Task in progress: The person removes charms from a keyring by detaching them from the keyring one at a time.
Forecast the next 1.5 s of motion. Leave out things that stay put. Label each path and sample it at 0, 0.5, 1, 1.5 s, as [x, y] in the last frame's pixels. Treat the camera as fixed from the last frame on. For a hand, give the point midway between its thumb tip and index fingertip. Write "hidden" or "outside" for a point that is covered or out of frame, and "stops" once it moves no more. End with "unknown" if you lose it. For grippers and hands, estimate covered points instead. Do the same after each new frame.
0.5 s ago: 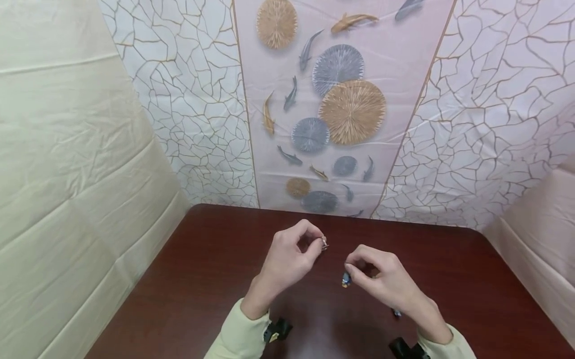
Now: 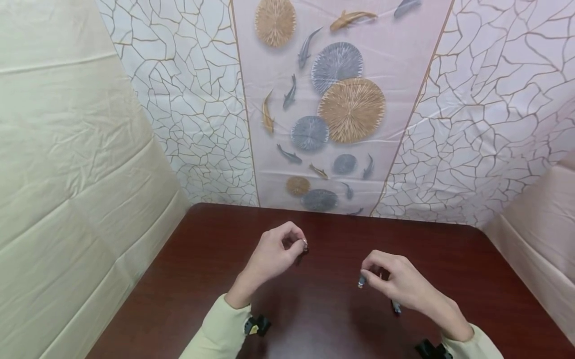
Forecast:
metal keyring with keys: [305, 245] [291, 253] [276, 262] [265, 269]
small blue figure charm: [362, 281] [369, 286] [364, 304] [361, 303]
left hand: [309, 242] [296, 247] [283, 252] [274, 256]
right hand: [368, 273] [374, 277] [369, 294] [366, 293]

